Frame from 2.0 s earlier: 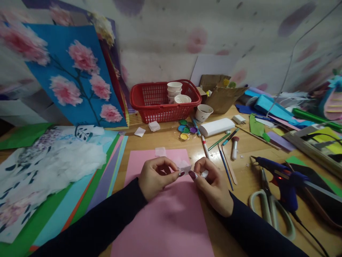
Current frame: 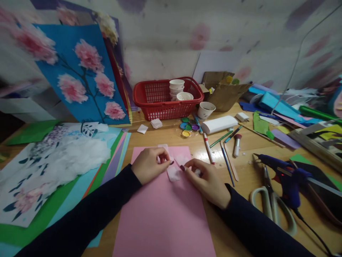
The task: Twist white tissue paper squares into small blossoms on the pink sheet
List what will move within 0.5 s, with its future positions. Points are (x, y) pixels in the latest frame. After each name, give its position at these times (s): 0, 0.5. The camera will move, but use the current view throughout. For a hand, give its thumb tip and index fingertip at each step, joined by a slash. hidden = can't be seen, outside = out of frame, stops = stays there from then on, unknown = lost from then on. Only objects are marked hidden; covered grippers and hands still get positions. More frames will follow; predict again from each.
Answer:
left hand: (171, 162)/(168, 164) (174, 156)/(174, 153)

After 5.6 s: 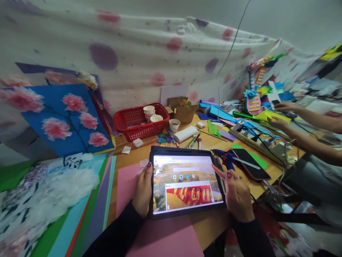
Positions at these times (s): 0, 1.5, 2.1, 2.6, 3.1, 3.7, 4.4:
tablet in black case: (187, 181) (178, 167) (182, 166) (182, 166) (180, 164) stops
left hand: (153, 163)/(159, 164) (144, 150)/(150, 151) (148, 149)/(155, 150) (149, 151)/(156, 151) (146, 149)/(154, 150) stops
right hand: (227, 175)/(212, 165) (226, 168)/(210, 161) (229, 166)/(213, 157) (219, 168)/(203, 155) (224, 187)/(205, 177) (218, 187)/(200, 174) (223, 183)/(206, 174)

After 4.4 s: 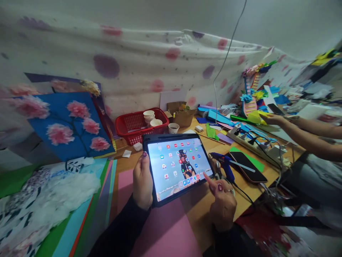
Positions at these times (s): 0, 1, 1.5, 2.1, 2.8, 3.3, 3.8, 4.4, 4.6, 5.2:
tablet in black case: (178, 168) (253, 152) (308, 163) hidden hidden hidden hidden hidden hidden hidden
small bunch of white tissue squares: hidden hidden hidden hidden (206, 171) (203, 170) (190, 172) (182, 178) (180, 178) (176, 182)
left hand: (145, 151)/(153, 153) (209, 127)/(217, 129) (258, 130)/(265, 132) outside (207, 173)/(205, 168) (205, 167)/(198, 170) (196, 179)/(185, 177) (183, 183)/(178, 175) (176, 183)/(177, 184) (173, 186)/(173, 187)
right hand: (220, 186)/(204, 177) (290, 175)/(269, 160) outside/(315, 169) outside (219, 163)/(202, 167) (205, 167)/(203, 171) (194, 181)/(190, 184) (184, 181)/(182, 186) (182, 179)/(179, 184) (179, 182)/(176, 188)

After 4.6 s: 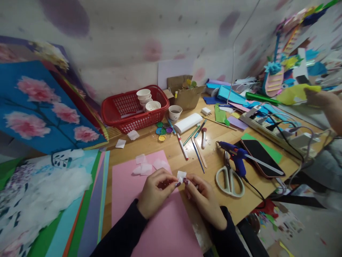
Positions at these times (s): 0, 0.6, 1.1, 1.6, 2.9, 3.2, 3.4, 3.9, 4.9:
small bunch of white tissue squares: (182, 176) (176, 180) (176, 179) (178, 179) (176, 179) (176, 179) (176, 179) (172, 174) (158, 172)
left hand: (177, 182)/(178, 183) (172, 185)/(172, 186) (173, 184)/(175, 181) (173, 184)/(179, 181) (173, 184)/(174, 181) (172, 183)/(174, 181) (173, 184)/(175, 181) (168, 178)/(167, 177) (158, 170)/(156, 174)
right hand: (184, 179)/(180, 183) (180, 181)/(176, 186) (180, 181)/(175, 184) (178, 181)/(175, 185) (179, 186)/(173, 184) (180, 186)/(174, 185) (180, 186)/(173, 184) (180, 185)/(176, 184) (186, 176)/(185, 185)

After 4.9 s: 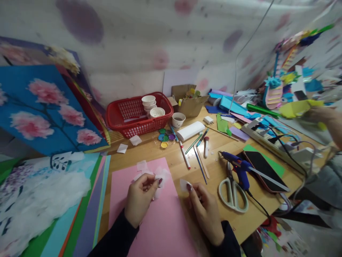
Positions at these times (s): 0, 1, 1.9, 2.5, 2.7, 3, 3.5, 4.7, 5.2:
small bunch of white tissue squares: (160, 181) (180, 194) (180, 193) (181, 191) (181, 192) (181, 190) (180, 191) (172, 185) (177, 192)
left hand: (161, 180)/(158, 184) (180, 196)/(174, 195) (179, 199)/(176, 203) (176, 195)/(182, 190) (176, 194)/(183, 191) (176, 195)/(183, 191) (175, 195)/(183, 191) (164, 187)/(167, 181) (169, 195)/(174, 194)
right hand: (188, 188)/(187, 197) (186, 193)/(178, 197) (181, 195)/(179, 201) (183, 195)/(180, 196) (183, 194)/(178, 196) (183, 195)/(178, 196) (181, 195)/(179, 197) (179, 193)/(174, 196) (178, 192)/(175, 201)

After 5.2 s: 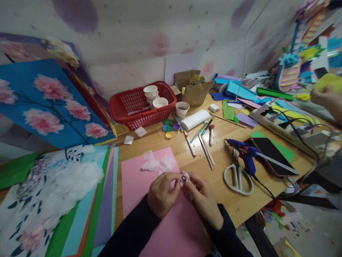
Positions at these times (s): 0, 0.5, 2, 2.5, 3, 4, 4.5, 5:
small bunch of white tissue squares: (184, 177) (178, 175) (176, 177) (173, 177) (175, 174) (178, 177) (184, 186) (176, 179)
left hand: (176, 180)/(181, 179) (162, 170)/(158, 169) (171, 179)/(171, 173) (168, 183)/(166, 189) (173, 182)/(172, 179) (169, 176)/(167, 171) (171, 177)/(170, 174) (173, 181)/(173, 179)
right hand: (184, 178)/(182, 186) (183, 177)/(181, 184) (177, 178)/(176, 178) (175, 181)/(175, 181) (177, 178)/(177, 180) (180, 177)/(179, 171) (172, 186)/(173, 188) (177, 180)/(177, 185)

